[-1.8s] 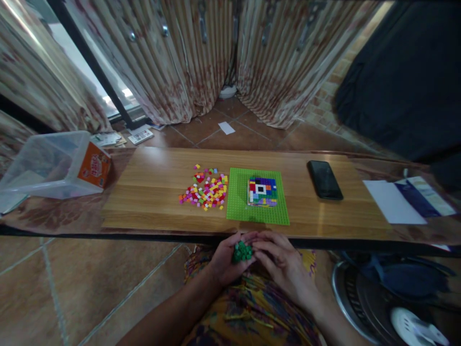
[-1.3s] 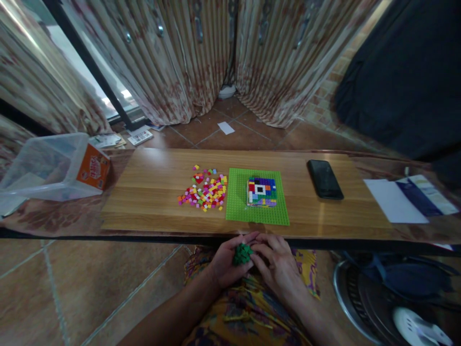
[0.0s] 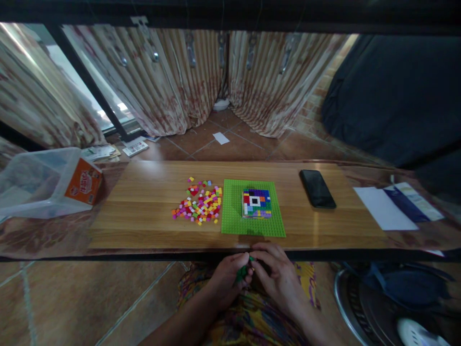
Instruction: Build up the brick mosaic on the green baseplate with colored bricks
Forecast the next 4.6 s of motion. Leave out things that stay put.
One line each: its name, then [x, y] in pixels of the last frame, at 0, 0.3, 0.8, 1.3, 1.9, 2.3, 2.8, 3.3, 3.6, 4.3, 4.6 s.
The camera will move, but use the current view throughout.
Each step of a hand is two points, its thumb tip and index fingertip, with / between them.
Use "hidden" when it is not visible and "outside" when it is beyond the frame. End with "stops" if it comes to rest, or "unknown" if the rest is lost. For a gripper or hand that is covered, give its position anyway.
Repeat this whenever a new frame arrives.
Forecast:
small green brick: [251, 259] [250, 258] [258, 212] [255, 210] hidden hidden hidden hidden hidden hidden hidden
left hand: [249, 254]/[252, 265] [248, 255]/[253, 265] [247, 254]/[255, 262] [249, 256]/[257, 265] [239, 249]/[252, 248] [236, 244]/[254, 242] [240, 244]/[256, 244] [253, 270]/[258, 274] [252, 269]/[256, 273] stops
right hand: [256, 262]/[249, 257] [254, 263]/[249, 258] [264, 213]/[262, 211] [259, 210]/[260, 208] [266, 210]/[266, 211] [256, 266]/[247, 259] [254, 265]/[249, 263] [270, 220]/[266, 218] [263, 213]/[258, 211] [270, 209]/[271, 204] [263, 205]/[269, 196]

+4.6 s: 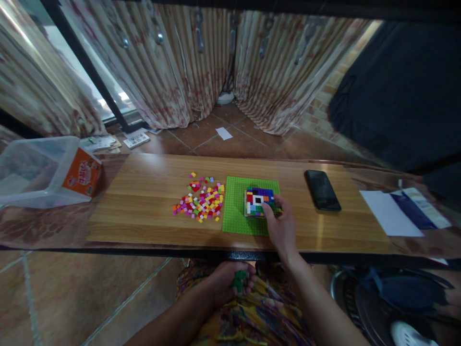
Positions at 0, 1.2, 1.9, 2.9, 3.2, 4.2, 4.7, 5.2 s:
handful of green bricks: [239, 281] [238, 260] [245, 282] [241, 279] [240, 278] [239, 273] [241, 274] [240, 278]
small green brick: hidden hidden [276, 218] [263, 210] hidden hidden hidden hidden
left hand: [249, 270]/[255, 273] [240, 242]/[250, 239] [256, 266]/[262, 268] [253, 265]/[259, 269] [253, 266]/[259, 269] [243, 255]/[255, 258] [243, 252]/[260, 251] [249, 259]/[259, 261]
right hand: [266, 205]/[272, 196] [250, 277]/[244, 266] [282, 223]/[277, 219] [267, 212]/[265, 208] [276, 210]/[276, 207] [278, 218]/[275, 210] [256, 274]/[247, 268] [268, 255]/[261, 250]

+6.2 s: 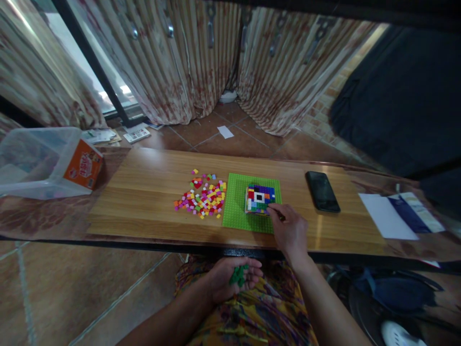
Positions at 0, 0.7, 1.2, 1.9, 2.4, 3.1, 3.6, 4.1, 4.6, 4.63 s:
small green brick: hidden hidden hidden hidden [274, 230] [269, 207] hidden hidden hidden hidden
left hand: [249, 259]/[259, 266] [250, 261]/[259, 267] [250, 260]/[259, 265] [244, 249]/[258, 255] [246, 251]/[260, 259] [245, 252]/[259, 260] unknown
right hand: [271, 209]/[268, 207] [274, 203]/[274, 197] [271, 202]/[272, 194] [254, 269]/[244, 260] [278, 235]/[274, 230] [272, 208]/[271, 207] [281, 205]/[278, 204] [274, 203]/[273, 199] [278, 205]/[280, 195] [280, 207]/[280, 197]

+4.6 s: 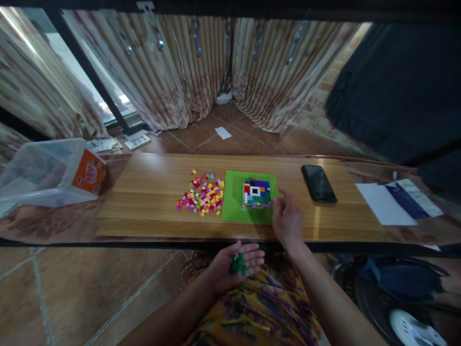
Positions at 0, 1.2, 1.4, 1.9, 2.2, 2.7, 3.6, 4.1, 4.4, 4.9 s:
small green brick: hidden [276, 214] [277, 208] [271, 201] [269, 200] hidden hidden hidden hidden hidden
small green brick: hidden hidden hidden hidden hidden hidden hidden hidden [253, 234] [254, 200]
left hand: [241, 243]/[257, 247] [243, 245]/[257, 250] [243, 245]/[257, 250] [243, 245]/[258, 251] [243, 245]/[258, 251] [244, 245]/[257, 251] [236, 238]/[252, 240] [240, 239]/[252, 245] [246, 250]/[255, 256] [240, 258]/[242, 257]
right hand: [275, 201]/[276, 191] [278, 218]/[276, 211] [280, 212]/[276, 205] [274, 204]/[272, 202] [272, 204]/[272, 201] [271, 203]/[273, 200] [252, 253]/[243, 248] [244, 258]/[238, 257] [256, 238]/[252, 235] [257, 204]/[252, 202]

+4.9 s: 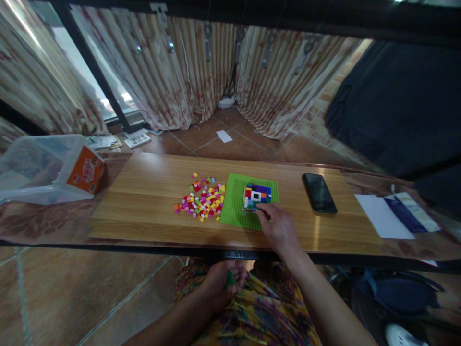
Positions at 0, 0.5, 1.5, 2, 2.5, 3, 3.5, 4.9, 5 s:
handful of green bricks: [230, 279] [229, 277] [229, 277] [230, 280] [232, 270] stops
small green brick: hidden hidden hidden hidden hidden [248, 254] [258, 206] [255, 207] [255, 208]
left hand: [239, 266]/[241, 266] [240, 266]/[243, 265] [241, 266]/[244, 265] [243, 265]/[247, 268] [235, 248]/[246, 246] [240, 252]/[247, 254] [237, 265]/[241, 265] stops
right hand: [259, 211]/[254, 208] [257, 209]/[250, 207] [257, 203]/[261, 193] [259, 202]/[261, 192] [250, 267]/[244, 257] [253, 258]/[247, 251] [262, 211]/[258, 205] [259, 208]/[256, 209] [260, 208]/[256, 209]

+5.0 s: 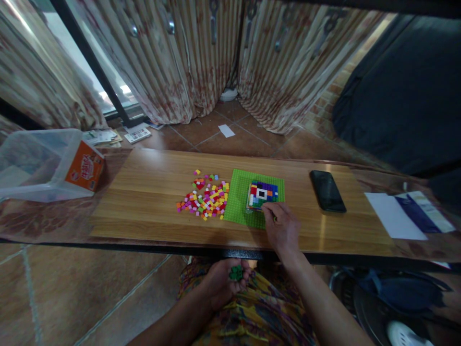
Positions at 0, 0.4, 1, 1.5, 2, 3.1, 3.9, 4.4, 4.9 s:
handful of green bricks: [236, 273] [241, 274] [245, 263] [244, 262] [243, 264] [241, 266] [245, 268] [247, 268] [242, 269]
small green brick: hidden hidden hidden [256, 253] [256, 252] [265, 203] hidden hidden hidden
small green brick: hidden hidden hidden hidden hidden hidden hidden [253, 254] [279, 213]
left hand: [243, 263]/[247, 266] [244, 260]/[251, 266] [240, 247]/[254, 246] [244, 251]/[253, 246] [244, 251]/[254, 247] [241, 250]/[254, 252] [239, 246]/[251, 255] [242, 247]/[252, 255] [241, 248]/[257, 254]
right hand: [266, 207]/[262, 208] [267, 208]/[262, 206] [256, 268]/[248, 259] [261, 257]/[256, 252] [263, 254]/[253, 250] [267, 204]/[270, 201] [259, 257]/[249, 253] [259, 258]/[253, 255] [283, 217]/[273, 211]

